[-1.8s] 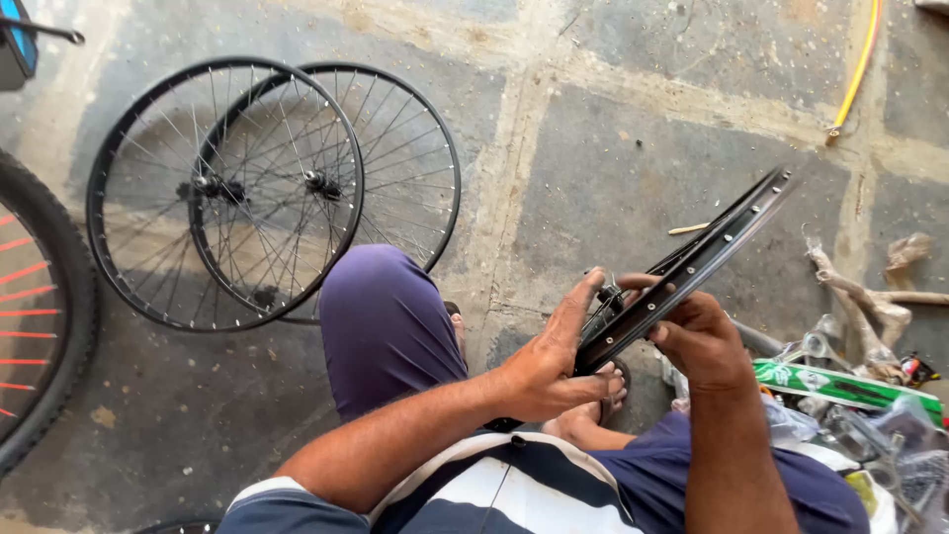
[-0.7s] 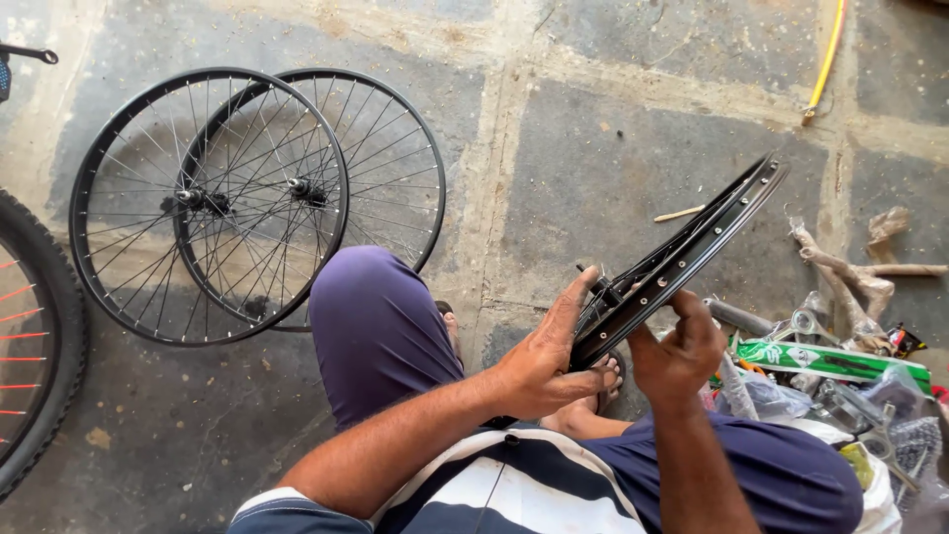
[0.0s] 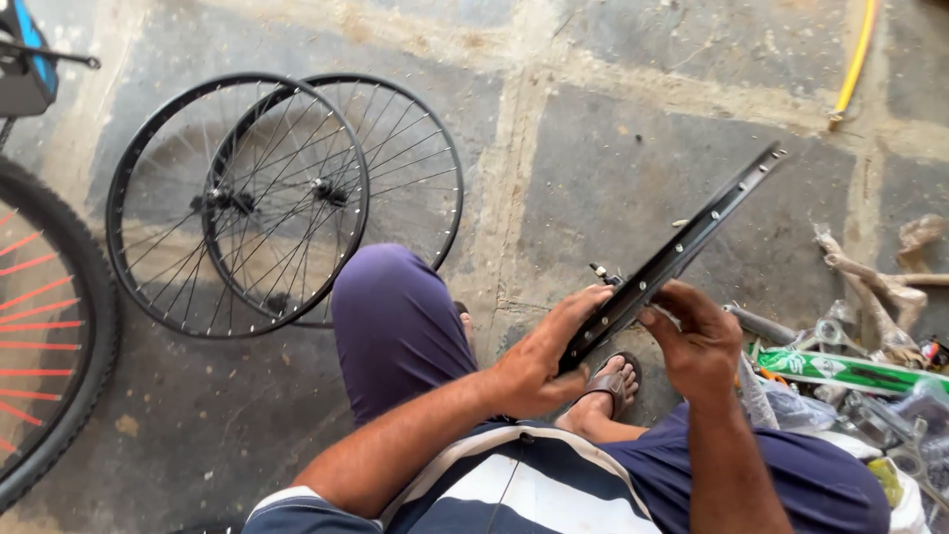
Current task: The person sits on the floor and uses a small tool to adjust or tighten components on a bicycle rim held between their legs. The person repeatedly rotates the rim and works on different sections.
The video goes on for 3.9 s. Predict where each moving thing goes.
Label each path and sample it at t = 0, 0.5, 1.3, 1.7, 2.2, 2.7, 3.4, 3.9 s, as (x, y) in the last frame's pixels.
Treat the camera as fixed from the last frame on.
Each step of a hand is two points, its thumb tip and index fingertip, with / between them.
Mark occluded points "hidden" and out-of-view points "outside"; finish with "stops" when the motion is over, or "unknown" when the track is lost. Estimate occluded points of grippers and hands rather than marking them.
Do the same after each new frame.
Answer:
black spoked bicycle wheel: (655, 273) (665, 274) (658, 270) (683, 286) (686, 289) (678, 281) (693, 290) (687, 290)
small metal spoke wrench: (652, 310) (663, 318) (661, 310) (677, 342) hidden hidden hidden hidden
left hand: (576, 370)/(602, 290) (582, 379)/(583, 282) (584, 386)/(588, 290) (594, 397)/(601, 299) (595, 399)/(600, 302) (590, 394)/(594, 297) (593, 401)/(601, 307) (586, 400)/(599, 306)
right hand: (648, 311)/(661, 281) (638, 282)/(661, 299) (635, 279)/(664, 252) (692, 332)/(681, 299) (626, 334)/(614, 302) (641, 314)/(655, 288) (670, 355)/(644, 315) (631, 306)/(640, 275)

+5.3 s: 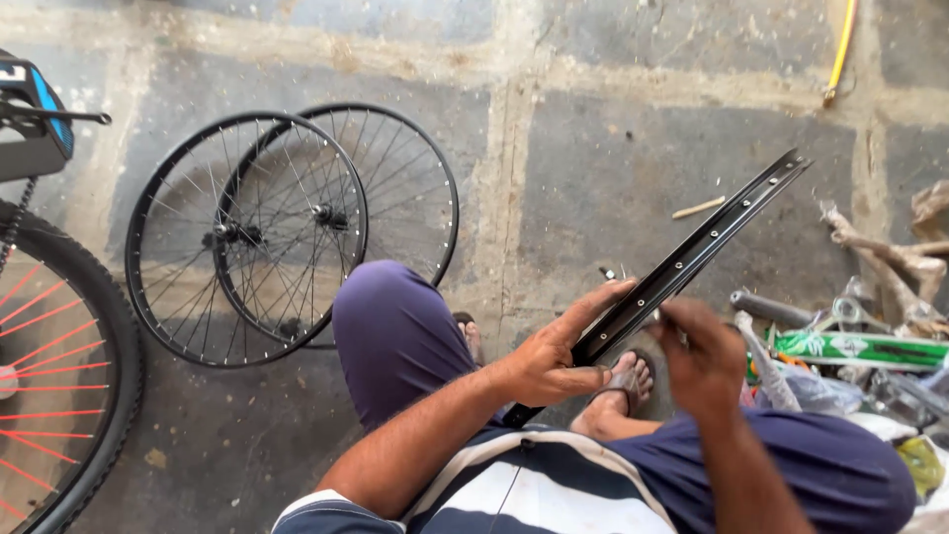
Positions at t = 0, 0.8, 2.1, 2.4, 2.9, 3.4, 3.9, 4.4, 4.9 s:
black spoked bicycle wheel: (667, 277) (681, 278) (689, 276) (700, 275) (694, 272) (707, 278) (695, 283) (672, 271) (669, 280)
small metal spoke wrench: (655, 316) (671, 331) hidden hidden hidden hidden hidden (658, 348) hidden
left hand: (605, 375)/(627, 281) (602, 386)/(605, 275) (608, 390)/(605, 279) (617, 397)/(613, 282) (620, 393)/(613, 279) (616, 398)/(615, 283) (612, 395)/(612, 286) (688, 302)/(699, 196) (608, 369)/(604, 264)
right hand: (652, 326)/(663, 306) (646, 292)/(664, 309) (626, 302)/(635, 287) (643, 302)/(657, 293) (653, 299)/(665, 281) (671, 366)/(644, 318) (639, 324)/(625, 294) (636, 333)/(648, 320) (664, 321)/(663, 309)

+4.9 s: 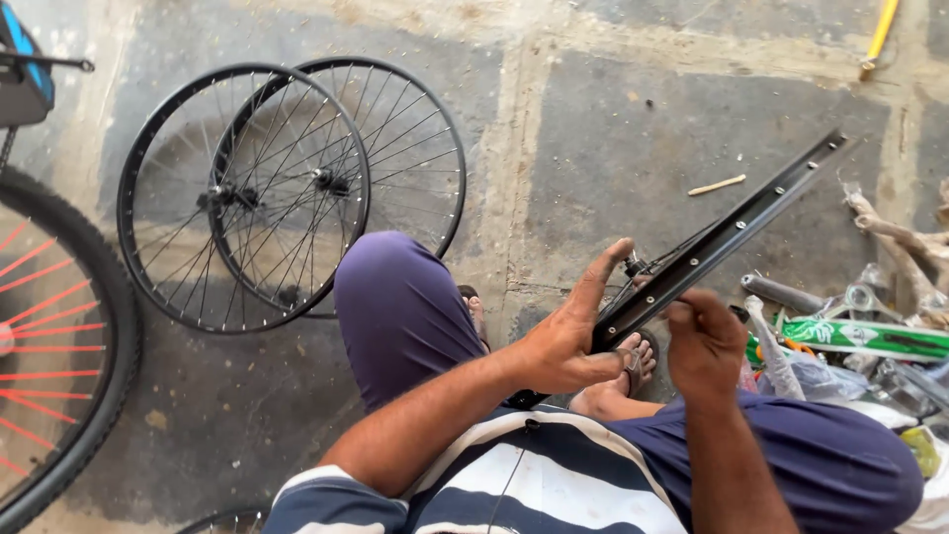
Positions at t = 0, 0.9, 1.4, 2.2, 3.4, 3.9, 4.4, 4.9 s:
black spoked bicycle wheel: (685, 264) (706, 259) (712, 260) (711, 258) (692, 258) (708, 260) (689, 258) (699, 251)
left hand: (616, 354)/(620, 245) (642, 396)/(613, 257) (642, 394)/(618, 261) (640, 386)/(617, 257) (630, 375)/(601, 250) (640, 385)/(619, 257) (624, 341)/(660, 244) (645, 363)/(623, 243)
right hand: (674, 305)/(675, 292) (647, 283)/(654, 270) (654, 341)/(663, 309) (643, 315)/(674, 323) (646, 323)/(651, 284) (680, 320)/(678, 310) (678, 299)/(684, 281) (647, 283)/(679, 288)

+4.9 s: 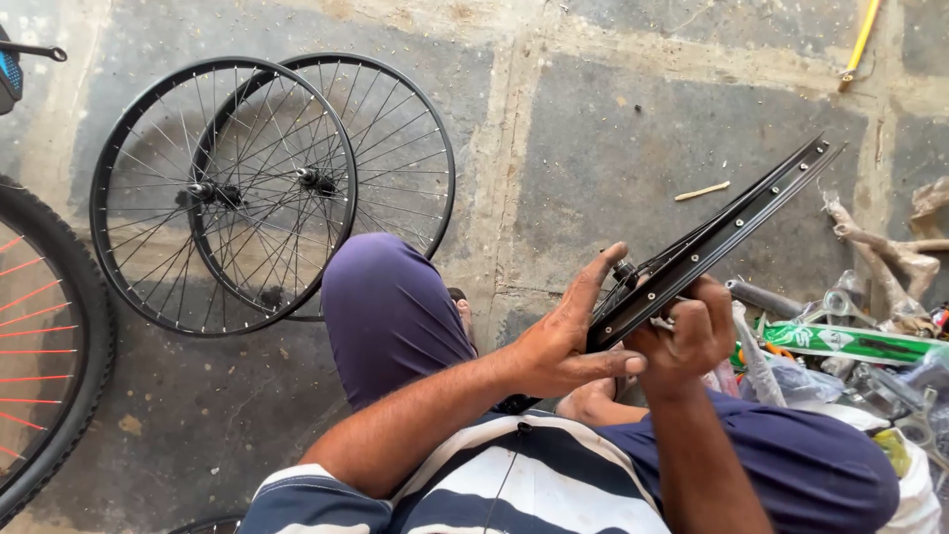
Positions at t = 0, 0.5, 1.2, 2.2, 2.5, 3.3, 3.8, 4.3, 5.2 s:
black spoked bicycle wheel: (688, 258) (688, 262) (690, 265) (701, 264) (708, 260) (700, 269) (674, 257) (674, 266) (690, 265)
left hand: (634, 369)/(613, 249) (638, 374)/(608, 250) (634, 376)/(611, 257) (646, 380)/(623, 259) (644, 386)/(622, 263) (636, 380)/(615, 262) (676, 304)/(711, 190) (597, 374)/(601, 258) (627, 394)/(607, 263)
right hand: (636, 289)/(668, 294) (625, 334)/(614, 281) (629, 293)/(660, 278) (679, 322)/(655, 288) (655, 324)/(658, 300) (653, 330)/(644, 310) (659, 287)/(654, 269) (660, 302)/(644, 279) (615, 300)/(614, 281)

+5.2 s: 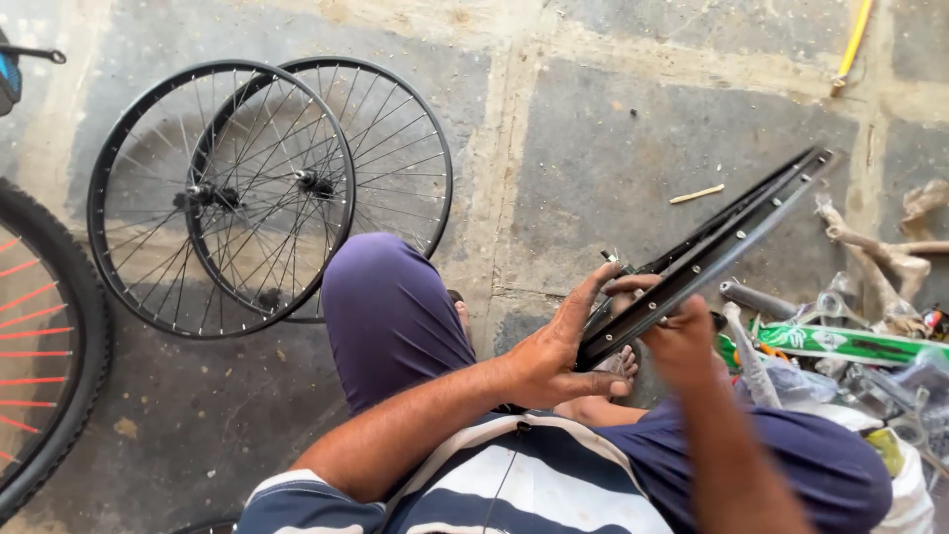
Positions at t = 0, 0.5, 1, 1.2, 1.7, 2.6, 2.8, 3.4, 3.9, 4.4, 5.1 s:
black spoked bicycle wheel: (685, 267) (692, 267) (706, 274) (708, 277) (671, 252) (656, 269) (654, 270) (666, 271) (683, 272) (687, 267) (671, 269)
small metal spoke wrench: hidden (670, 334) (682, 337) (679, 335) (642, 323) (650, 302) (640, 302) (644, 314) (671, 327) (657, 323) (659, 327)
left hand: (623, 394)/(603, 265) (620, 396)/(606, 268) (627, 404)/(611, 275) (626, 405)/(612, 279) (665, 286)/(689, 177) (618, 351)/(602, 242) (617, 361)/(600, 252) (621, 369)/(600, 250) (626, 377)/(607, 256) (630, 384)/(610, 261) (686, 314)/(717, 202)
right hand: (611, 302)/(610, 283) (633, 336)/(653, 310) (661, 308)/(684, 294) (641, 333)/(632, 301) (628, 305)/(661, 284) (629, 297)/(646, 277) (626, 302)/(645, 273) (608, 300)/(631, 307) (646, 297)/(671, 276) (616, 303)/(620, 274) (677, 307)/(678, 304)

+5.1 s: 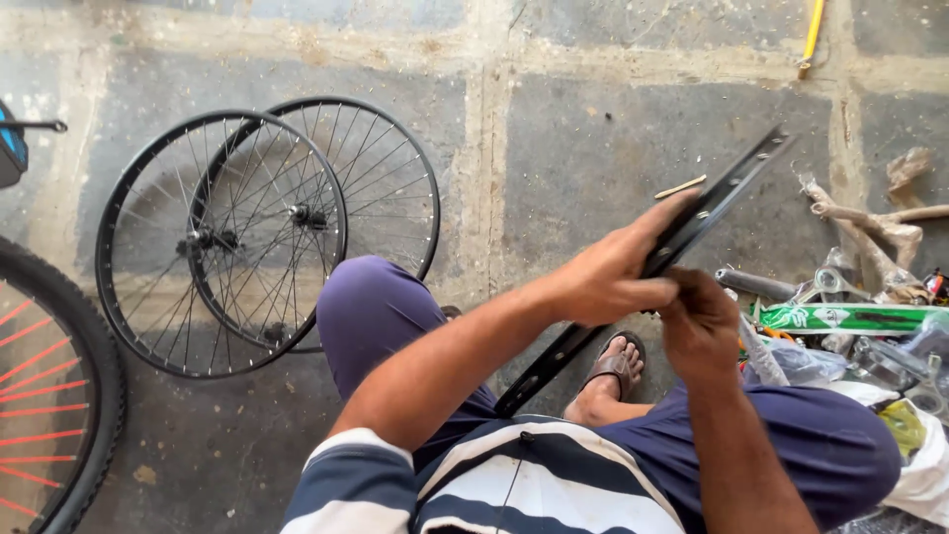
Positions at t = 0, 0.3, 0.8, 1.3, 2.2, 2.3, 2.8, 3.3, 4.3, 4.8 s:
black spoked bicycle wheel: (655, 261) (660, 260) (670, 254) (673, 253) (678, 254) (680, 255) (688, 251) (682, 251) (634, 253) (643, 264)
small metal spoke wrench: (650, 318) (651, 319) (653, 321) (661, 313) (655, 330) (656, 328) hidden hidden hidden (631, 299)
left hand: (671, 301)/(688, 191) (600, 359)/(618, 265) (621, 385)/(600, 260) (625, 389)/(592, 258) (627, 390)/(589, 262) (625, 389)/(588, 263) (638, 389)/(604, 263) (630, 389)/(598, 266) (611, 305)/(627, 207) (594, 353)/(590, 247)
right hand: (669, 297)/(670, 295) (655, 306)/(655, 287) (615, 294)/(644, 303) (617, 311)/(623, 273) (620, 295)/(651, 308) (615, 310)/(646, 314) (634, 319)/(632, 279) (622, 308)/(618, 273) (625, 301)/(623, 283) (639, 288)/(631, 260)

